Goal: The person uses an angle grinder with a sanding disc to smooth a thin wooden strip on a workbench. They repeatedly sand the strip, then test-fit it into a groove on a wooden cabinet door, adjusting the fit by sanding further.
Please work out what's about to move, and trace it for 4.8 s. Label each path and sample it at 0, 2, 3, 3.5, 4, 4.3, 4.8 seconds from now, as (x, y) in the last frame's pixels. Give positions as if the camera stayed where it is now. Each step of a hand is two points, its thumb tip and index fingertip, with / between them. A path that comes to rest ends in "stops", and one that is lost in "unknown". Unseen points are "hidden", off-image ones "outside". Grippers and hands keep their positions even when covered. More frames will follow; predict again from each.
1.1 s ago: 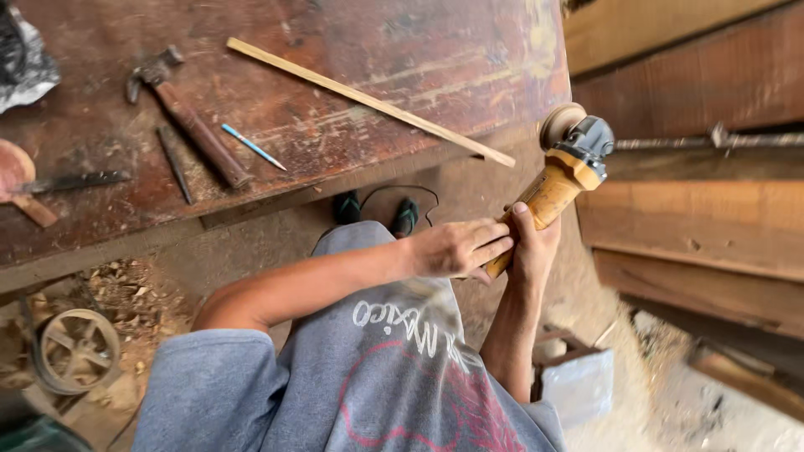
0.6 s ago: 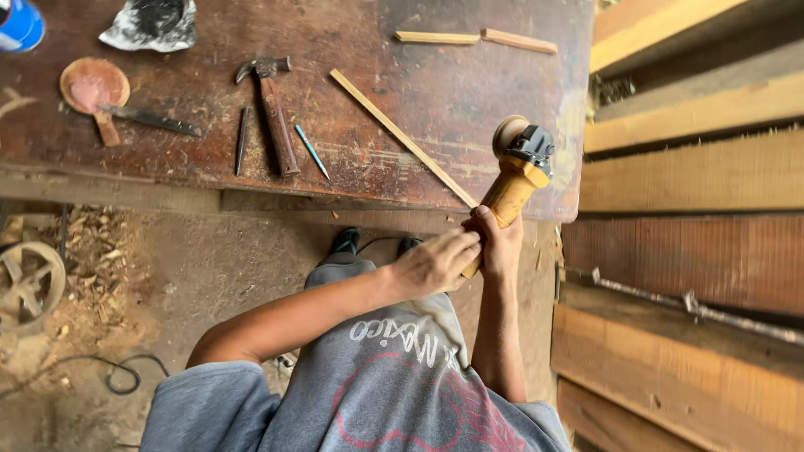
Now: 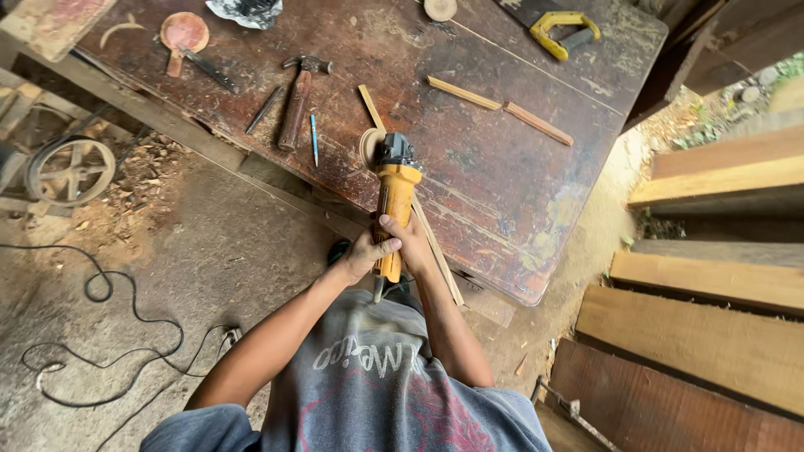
long thin pale wooden strip: (416, 205) outside outside outside outside outside outside
left hand: (398, 242)/(400, 221) (423, 260)/(431, 227) outside outside outside outside outside
right hand: (385, 216)/(386, 201) outside outside outside outside outside outside

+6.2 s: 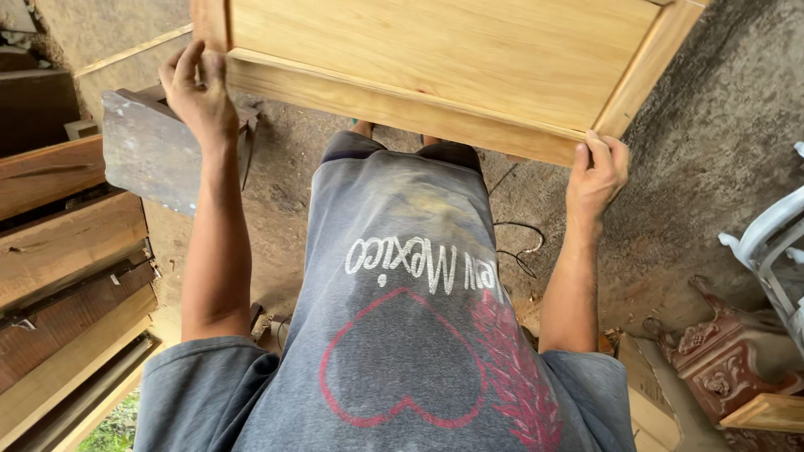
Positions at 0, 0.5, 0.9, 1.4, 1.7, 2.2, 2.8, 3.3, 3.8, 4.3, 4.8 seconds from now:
long thin pale wooden strip: (404, 94) (406, 95) (409, 93) (384, 100) (380, 104) (390, 108) (406, 98) (415, 96) (421, 99) stops
left hand: (222, 58)/(204, 43) (236, 47)/(200, 26) (235, 48)/(197, 23) (231, 60)/(233, 75) (235, 60)/(239, 75) (231, 45)/(228, 47) (236, 48)/(209, 31) (240, 48)/(201, 34) (264, 39)/(180, 8) outside outside
right hand: (581, 147)/(590, 133) (581, 147)/(586, 136) (592, 150)/(603, 138) (593, 139)/(613, 133) (595, 136)/(614, 132) (593, 141)/(604, 142) (593, 138)/(604, 137) (594, 138)/(602, 136) (592, 136)/(601, 136) (593, 208)/(596, 214) (461, 233)/(465, 243)

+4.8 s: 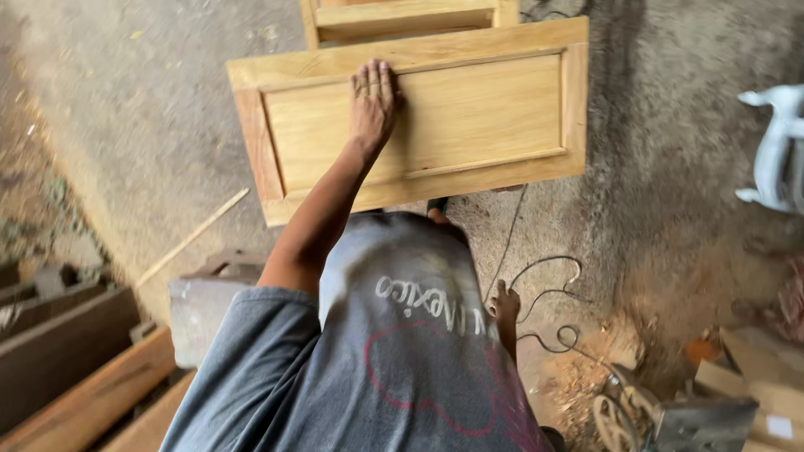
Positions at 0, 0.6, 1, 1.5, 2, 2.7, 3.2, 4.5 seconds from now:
long thin pale wooden strip: (425, 173) (425, 173) (425, 173) (427, 171) (436, 171) (451, 163) stops
left hand: (394, 92)/(381, 62) (379, 126)/(362, 83) (436, 244)/(446, 209) (420, 170)/(434, 160) (428, 176)/(444, 166) (473, 170)/(493, 155) (491, 167)/(511, 152) (492, 163)/(500, 155)
right hand: (500, 265)/(507, 274) (480, 388)/(482, 398) (478, 407)/(498, 405) (372, 396)/(369, 404) (385, 356)/(390, 359) (519, 246)/(533, 244) (562, 162)/(582, 158) (563, 161)/(581, 165)

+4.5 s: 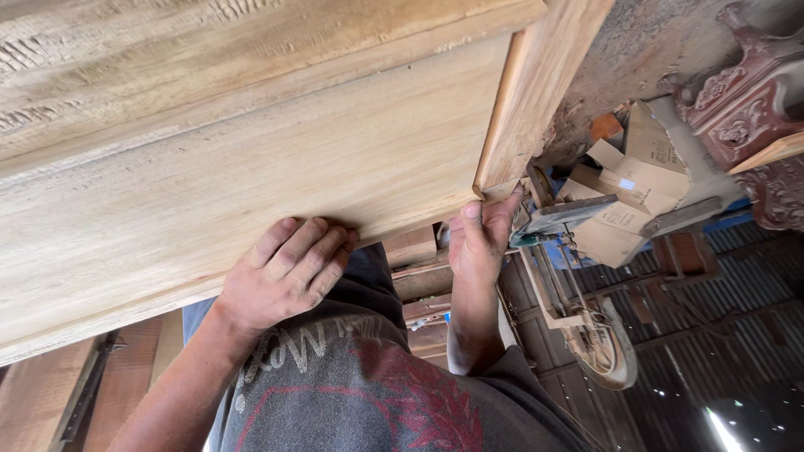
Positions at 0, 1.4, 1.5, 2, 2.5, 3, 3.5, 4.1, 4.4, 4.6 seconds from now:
long thin pale wooden strip: (258, 266) (263, 286) (257, 289) (248, 279) (218, 280) (234, 261) (230, 264) (192, 284) (173, 294) (180, 294)
left hand: (335, 250)/(349, 239) (356, 252)/(364, 251) (358, 250)/(362, 252) (337, 268)/(356, 251) (287, 280)/(317, 245) (281, 278)/(315, 239) (284, 274)/(313, 236) (239, 298)/(247, 272) (205, 304)/(224, 271) (232, 291)/(245, 262)
right hand: (473, 205)/(512, 163) (468, 200)/(509, 160) (468, 198)/(509, 159) (472, 201)/(515, 165) (476, 201)/(517, 166) (496, 196)/(513, 158) (494, 193)/(520, 165) (452, 226)/(452, 216) (455, 213)/(449, 202) (456, 219)/(445, 213)

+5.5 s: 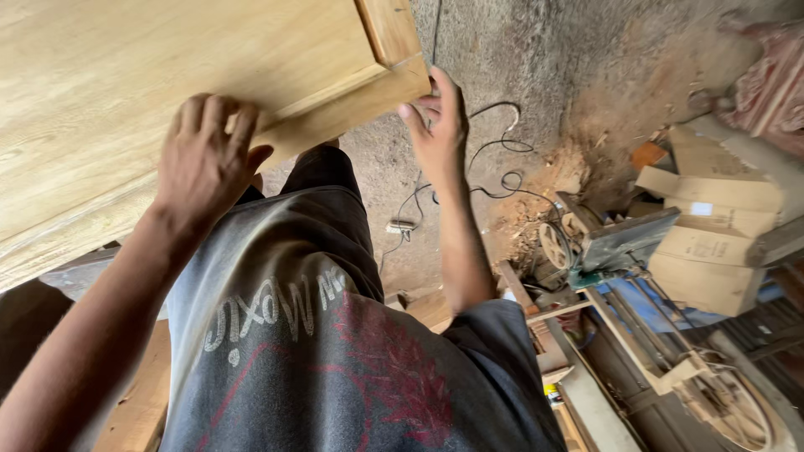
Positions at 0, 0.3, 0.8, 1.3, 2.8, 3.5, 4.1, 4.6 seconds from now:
long thin pale wooden strip: (176, 182) (205, 168) (218, 154) (215, 171) (308, 422) outside outside outside
left hand: (269, 149)/(254, 107) (357, 106)/(354, 60) (374, 72)/(400, 56) (381, 92)/(389, 72) (363, 384)/(382, 388) (376, 434)/(383, 427) outside/(367, 449) outside
right hand: (404, 109)/(436, 71) (383, 99)/(428, 65) (389, 99)/(431, 66) (398, 93)/(431, 62) (426, 390)/(435, 375) outside outside outside

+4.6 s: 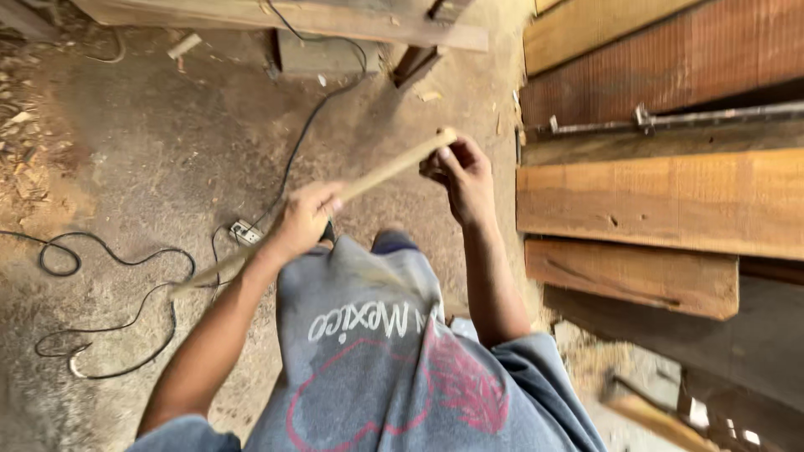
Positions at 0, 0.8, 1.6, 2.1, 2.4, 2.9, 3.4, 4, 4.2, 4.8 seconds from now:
long thin pale wooden strip: (314, 208) outside outside outside outside outside outside outside outside outside
left hand: (341, 202)/(344, 186) outside outside outside outside (595, 17)/(584, 10) outside outside outside outside
right hand: (443, 153)/(441, 136) outside/(556, 1) outside outside outside outside outside outside outside outside

